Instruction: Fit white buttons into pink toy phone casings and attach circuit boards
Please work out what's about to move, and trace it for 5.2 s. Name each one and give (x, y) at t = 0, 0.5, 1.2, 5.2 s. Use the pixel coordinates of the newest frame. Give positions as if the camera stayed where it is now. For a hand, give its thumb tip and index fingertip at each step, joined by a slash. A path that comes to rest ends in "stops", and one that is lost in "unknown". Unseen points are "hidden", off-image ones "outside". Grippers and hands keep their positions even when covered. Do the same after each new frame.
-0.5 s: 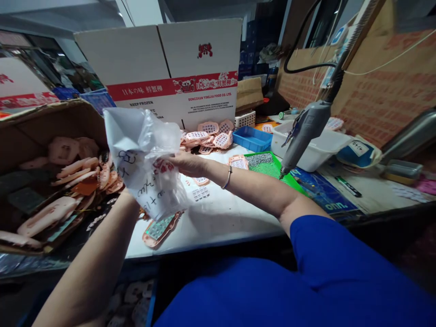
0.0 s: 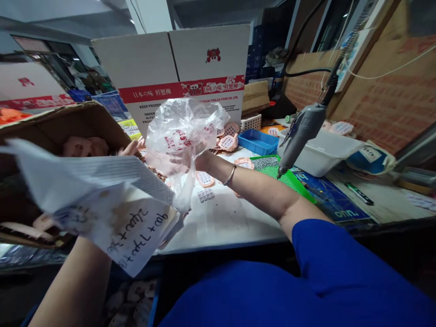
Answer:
clear plastic bag with red print: (143, 147) (103, 123) (26, 248) hidden
white paper with handwriting: hidden (132, 186) outside hidden

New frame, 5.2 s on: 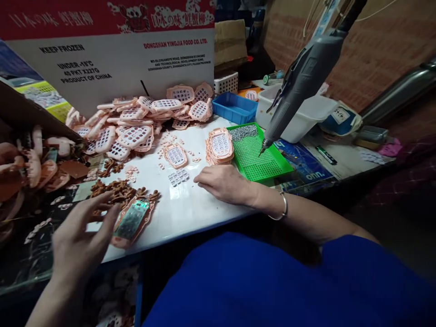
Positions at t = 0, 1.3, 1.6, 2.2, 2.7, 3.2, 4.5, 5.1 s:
pink toy phone front casing: (175, 154) (175, 154) (174, 155) (149, 197) (150, 201) (156, 192) (191, 163) (187, 172)
white button keypad sheet: (178, 178) (180, 194) (185, 193) (185, 193) (185, 193) hidden (189, 196) (173, 199)
left hand: (130, 200)/(119, 194) (125, 213)/(111, 214) (143, 194)/(137, 192) (128, 185)/(150, 182) (127, 192)/(154, 186) (130, 184)/(159, 184) (194, 199)/(189, 187) (178, 206)/(165, 187)
right hand: (198, 183)/(197, 184) (188, 199)/(191, 198) (181, 172)/(181, 175) (161, 208)/(167, 210) (188, 160)/(187, 162) (170, 198)/(177, 201) (194, 170)/(196, 174) (191, 184)/(197, 184)

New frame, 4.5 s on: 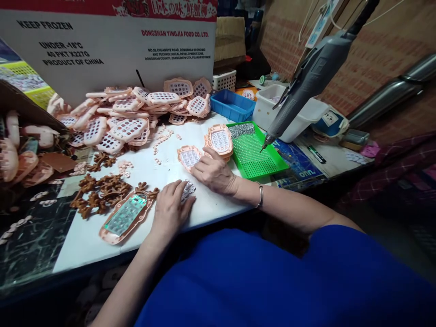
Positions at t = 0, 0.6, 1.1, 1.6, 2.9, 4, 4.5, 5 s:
pink toy phone front casing: (191, 158) (186, 167) stops
pink toy phone front casing: (198, 106) (198, 106) hidden hidden (125, 217) (169, 209) (169, 208) (163, 205)
white button keypad sheet: (188, 191) (173, 194) (188, 187) (189, 186) (181, 186) (164, 210) (169, 206) (164, 202)
left hand: (193, 195)/(188, 182) (178, 201)/(164, 181) (189, 191)/(187, 177) (189, 189)/(188, 178) (87, 208)/(122, 192) (136, 186)/(172, 182) (137, 193)/(169, 176) (131, 191)/(165, 178)
right hand: (194, 165)/(196, 169) (190, 179)/(196, 180) unknown

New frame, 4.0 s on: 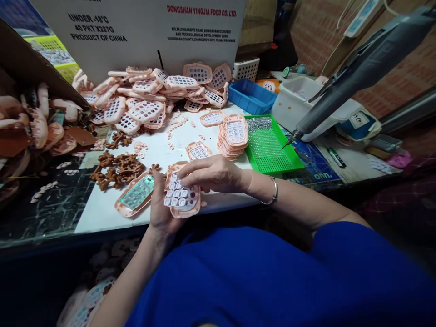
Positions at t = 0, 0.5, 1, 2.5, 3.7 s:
pink toy phone front casing: (183, 191) (181, 191) (175, 187) (180, 179) (188, 177)
white button keypad sheet: (177, 192) (181, 189) (176, 185) (178, 179) (182, 178)
right hand: (188, 180)/(181, 187) (187, 197)/(178, 186) (178, 153)/(175, 155) (191, 199)/(188, 194) (195, 193)/(191, 193)

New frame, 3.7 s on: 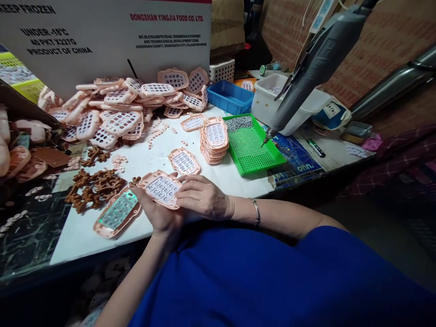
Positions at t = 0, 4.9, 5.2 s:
pink toy phone front casing: (162, 189) (188, 153) (188, 153)
white button keypad sheet: (162, 189) (188, 153) (188, 153)
bunch of white button keypad sheets: hidden (235, 170) (166, 184)
left hand: (128, 182)/(159, 173) (153, 210)/(143, 194) (162, 198)/(138, 179)
right hand: (179, 202)/(175, 202) (218, 165)/(215, 157) (157, 181)/(152, 174)

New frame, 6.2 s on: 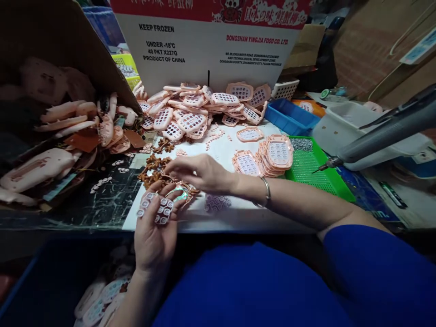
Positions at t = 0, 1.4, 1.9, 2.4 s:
pink toy phone front casing: hidden (167, 106) (75, 225) (70, 231)
left hand: (160, 191)/(161, 185) (163, 159)/(144, 143) (82, 212)/(84, 203) (75, 219)/(77, 211)
right hand: (170, 175)/(162, 175) (174, 98)/(168, 100) (116, 160)/(114, 163) (101, 177)/(103, 164)

